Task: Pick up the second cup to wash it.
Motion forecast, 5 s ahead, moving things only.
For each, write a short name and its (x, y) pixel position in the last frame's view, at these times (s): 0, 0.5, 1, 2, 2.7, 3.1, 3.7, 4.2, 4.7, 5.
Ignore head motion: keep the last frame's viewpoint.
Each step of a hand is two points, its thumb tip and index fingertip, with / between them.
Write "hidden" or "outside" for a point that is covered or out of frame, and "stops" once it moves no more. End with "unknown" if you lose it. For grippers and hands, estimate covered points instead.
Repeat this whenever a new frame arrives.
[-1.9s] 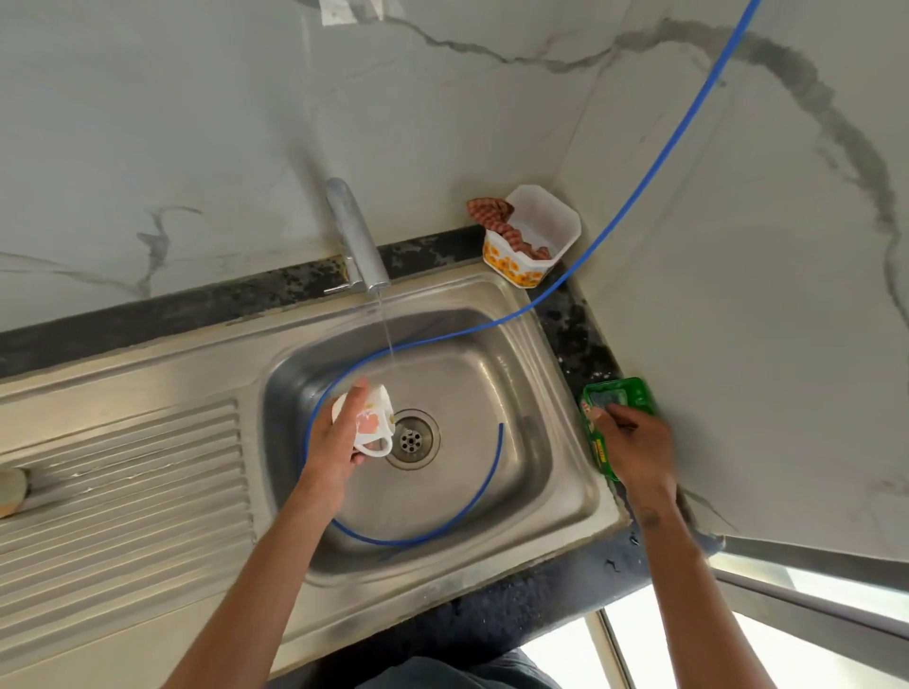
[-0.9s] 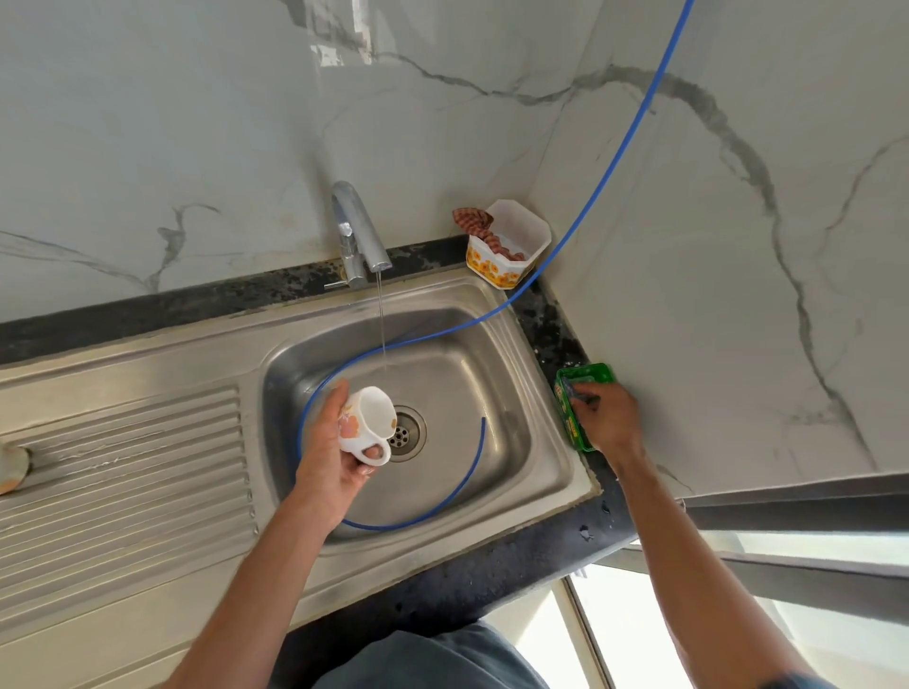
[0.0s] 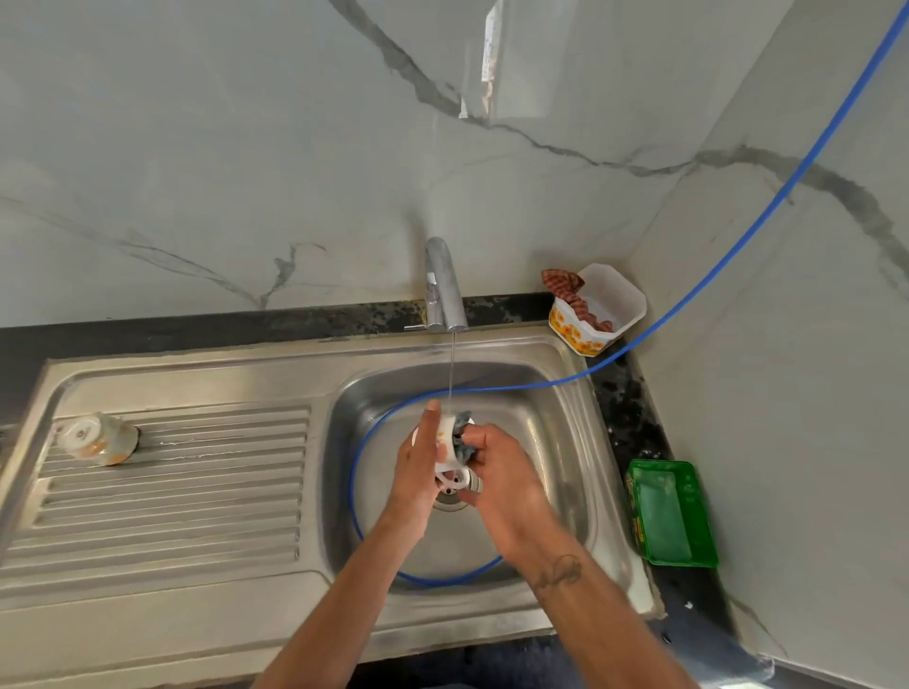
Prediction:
white cup with pink flower: (446, 443) (448, 449) (445, 464) (424, 474) (442, 484) (414, 445) (401, 438) (425, 455) (436, 447) (436, 468)
grey-blue scrub pad: (464, 438) hidden hidden (443, 486) (437, 501) (449, 483) (465, 460) (440, 431) (458, 442) (461, 467)
left hand: (440, 399)/(467, 429) (450, 412)/(466, 444) (442, 466)/(458, 438) (425, 441)/(440, 446) (440, 440)/(453, 475) (423, 412)/(429, 431) (386, 398)/(407, 409) (393, 410)/(434, 433) (381, 397)/(410, 410) (417, 436)/(456, 460)
right hand: (459, 440)/(436, 447) (464, 502)/(439, 451) (446, 452)/(427, 448) (447, 483)/(429, 472) (425, 548)/(419, 521) (410, 506)/(396, 474) (465, 450)/(455, 458) (451, 442)/(436, 409) (418, 441)/(432, 420) (414, 472)/(438, 430)

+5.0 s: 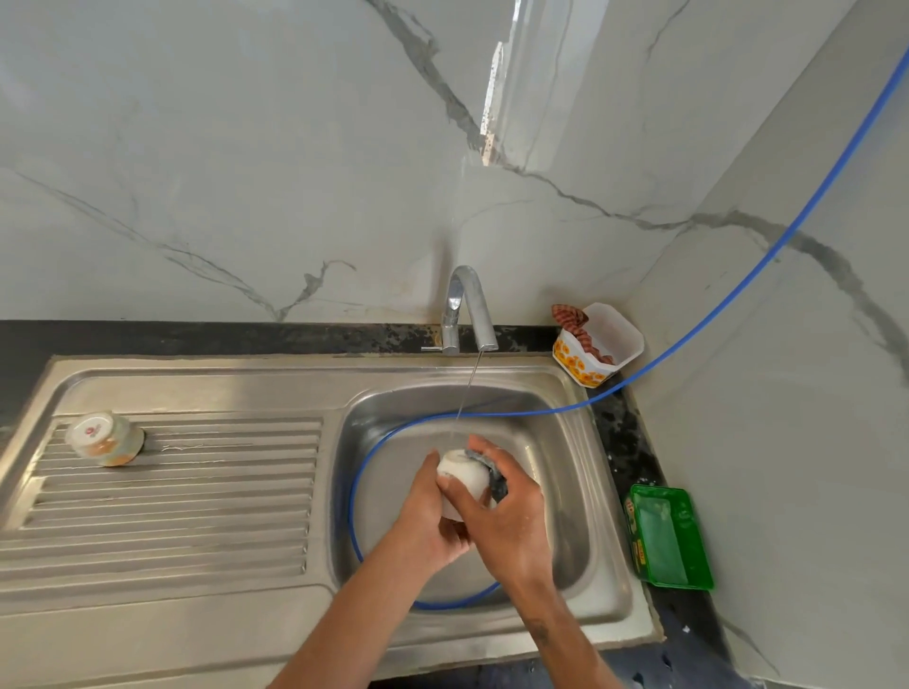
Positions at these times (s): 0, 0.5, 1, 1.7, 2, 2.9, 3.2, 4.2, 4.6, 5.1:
white cup with pink flower: (462, 479) (458, 483) (467, 500) (465, 504) (486, 482) (445, 477) (462, 479) (454, 456) (472, 412) (421, 425)
grey-blue scrub pad: (491, 476) (479, 457) hidden hidden hidden (527, 473) (523, 486) (508, 524) (671, 516) (650, 507)
left hand: (441, 448)/(476, 474) (432, 440)/(436, 431) (452, 466)/(467, 427) (472, 476)/(485, 492) (494, 497)/(491, 519) (455, 439)/(456, 463) (496, 462)/(476, 457) (484, 444)/(460, 441) (503, 408)/(477, 399) (448, 416)/(431, 413)
right hand: (446, 479)/(470, 440) (479, 459)/(462, 449) (468, 537)/(467, 465) (453, 527)/(462, 466) (466, 522)/(476, 474) (524, 465)/(504, 448) (495, 443)/(488, 469) (507, 507)/(482, 502) (675, 520)/(669, 540) (483, 394)/(471, 388)

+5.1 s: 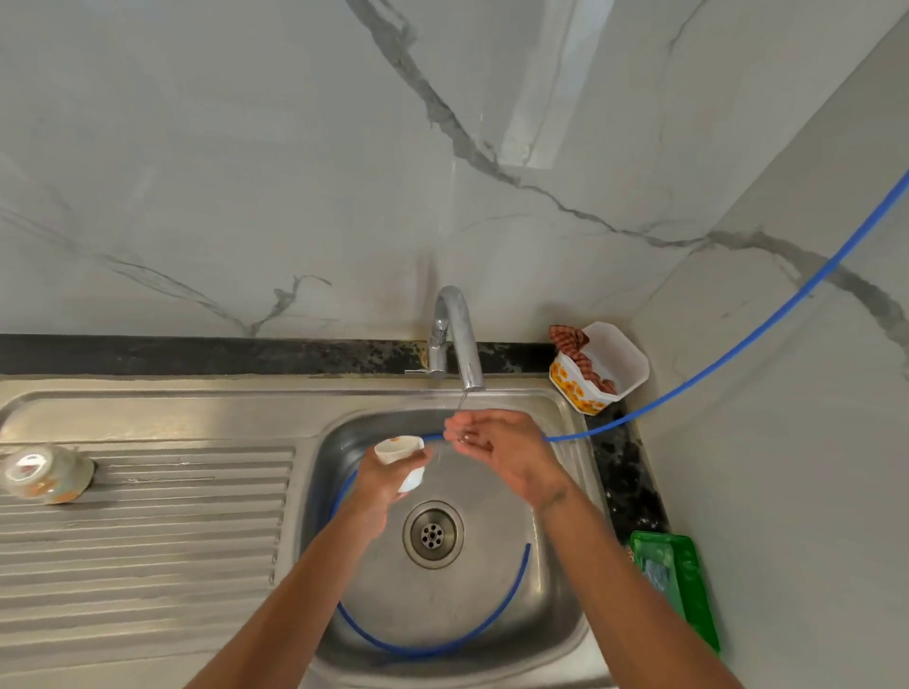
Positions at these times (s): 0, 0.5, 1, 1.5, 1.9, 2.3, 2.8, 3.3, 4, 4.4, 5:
white cup with pink flower: (402, 460) (389, 481) (395, 464) (439, 441) (457, 416) (481, 429) (462, 399) (481, 415) (445, 438) (441, 420) (440, 419)
left hand: (432, 451)/(414, 446) (421, 470)/(401, 466) (416, 439)/(402, 456) (407, 416)/(439, 441) (468, 397)/(452, 391) (485, 381)/(480, 396) (483, 399)/(445, 364) (469, 378)/(481, 379) (435, 428)/(458, 439) (429, 396)/(461, 420) (438, 396)/(448, 405)
right hand: (471, 431)/(457, 424) (423, 421)/(438, 429) (448, 409)/(441, 411) (437, 413)/(437, 424) (476, 405)/(464, 410) (489, 401)/(473, 404) (477, 396)/(461, 400) (476, 389)/(460, 398) (449, 470)/(440, 456) (447, 426)/(442, 436) (436, 407)/(438, 428)

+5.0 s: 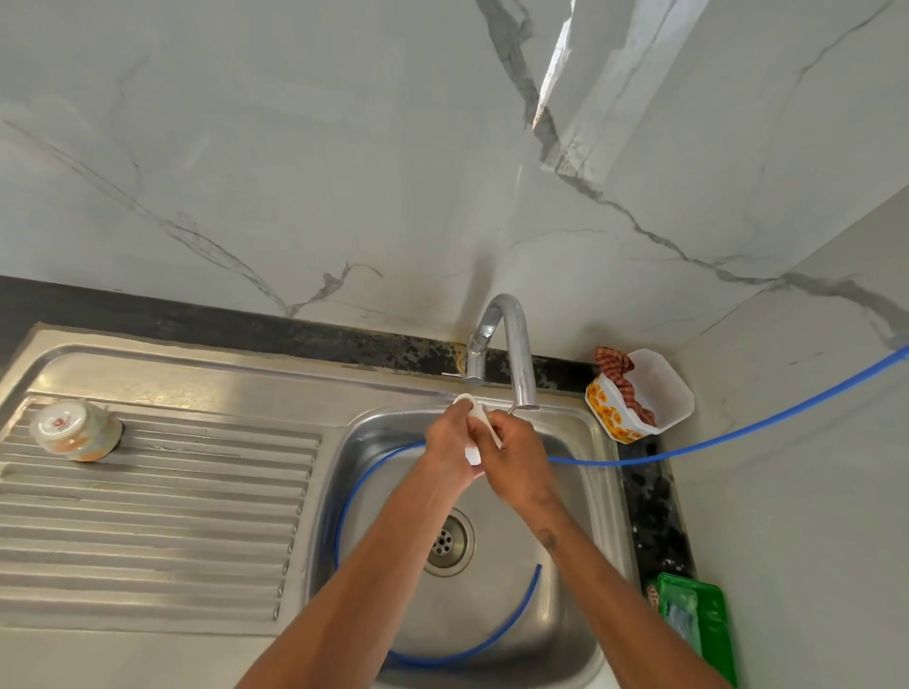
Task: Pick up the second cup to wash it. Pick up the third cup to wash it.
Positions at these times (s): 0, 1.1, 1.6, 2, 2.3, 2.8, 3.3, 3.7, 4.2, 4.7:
white cup with pink flower: (476, 429) (471, 413) (492, 427) (481, 439) (497, 479) (404, 554) (167, 452) (150, 422) (139, 427) (142, 433)
left hand: (475, 404)/(484, 415) (504, 398)/(486, 398) (477, 386)/(507, 390) (487, 409)/(504, 427) (538, 523)/(503, 470) (403, 630)/(410, 537) (103, 490)/(92, 443) (65, 478)/(87, 434) (42, 483)/(73, 459) outside
right hand: (474, 416)/(473, 438) (490, 391)/(479, 398) (504, 391)/(501, 400) (494, 447)/(483, 450) (534, 496)/(508, 481) (441, 551)/(422, 512) (163, 466)/(159, 465) (127, 463)/(104, 478) (90, 472)/(96, 471) outside

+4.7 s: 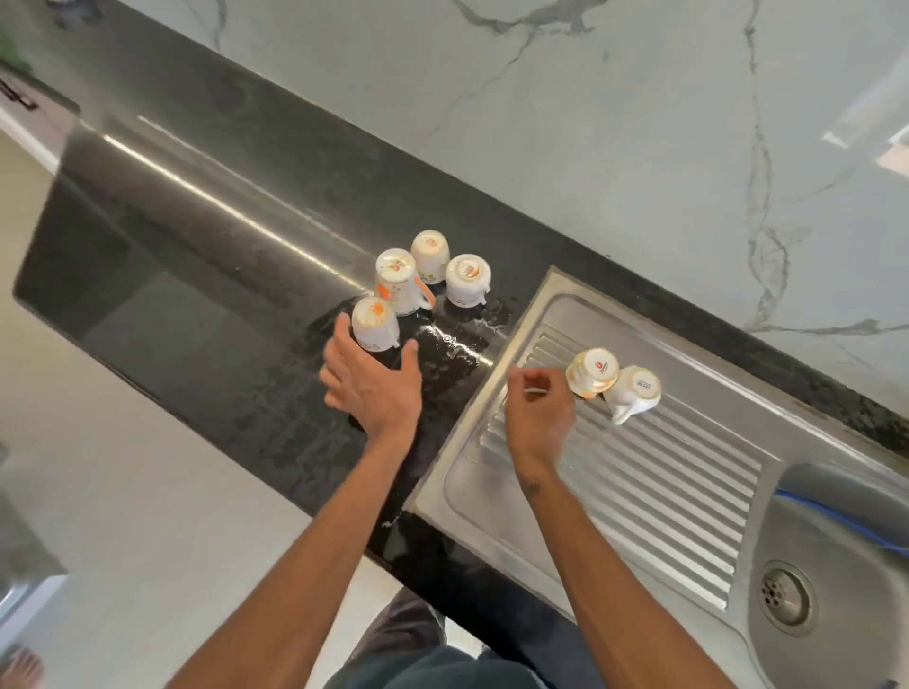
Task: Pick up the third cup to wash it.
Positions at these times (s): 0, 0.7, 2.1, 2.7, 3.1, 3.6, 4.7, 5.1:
white cup with dark floral band: (375, 324) (549, 405) outside outside outside outside outside outside
left hand: (413, 344)/(345, 323) (575, 425)/(539, 380) outside outside outside outside outside outside
right hand: (518, 368)/(521, 375) (603, 414)/(599, 415) outside outside outside outside outside outside

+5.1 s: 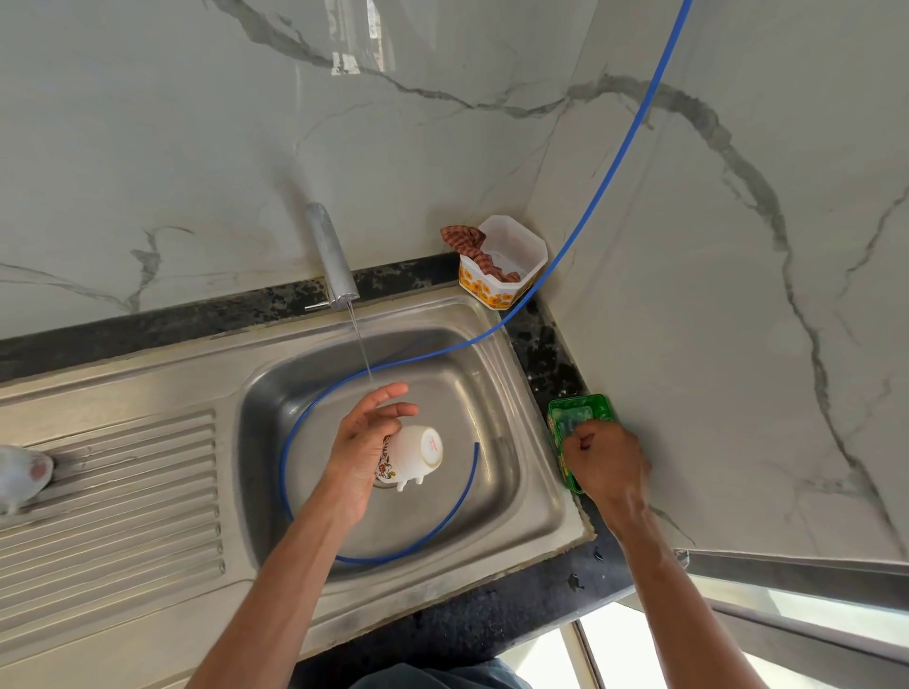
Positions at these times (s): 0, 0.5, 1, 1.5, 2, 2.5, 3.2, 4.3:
white cup with dark floral band: (409, 455) (409, 420) (404, 448) (393, 405) (390, 452) (384, 416) (408, 392) (382, 404)
grey-blue scrub pad: (571, 428) (428, 399) hidden hidden hidden (406, 398) (430, 423) hidden
left hand: (392, 431)/(409, 394) (390, 398)/(383, 373) (383, 397)/(378, 344) (402, 381)/(406, 404) (364, 454)/(386, 449) (388, 417)/(398, 421) (413, 357)/(418, 381) (402, 446)/(393, 400)
right hand: (578, 438)/(575, 453) (425, 400)/(422, 389) (402, 469)/(398, 404) (368, 425)/(390, 389) (370, 498)/(362, 462) (404, 395)/(400, 386) (417, 350)/(392, 395) (352, 430)/(348, 445)

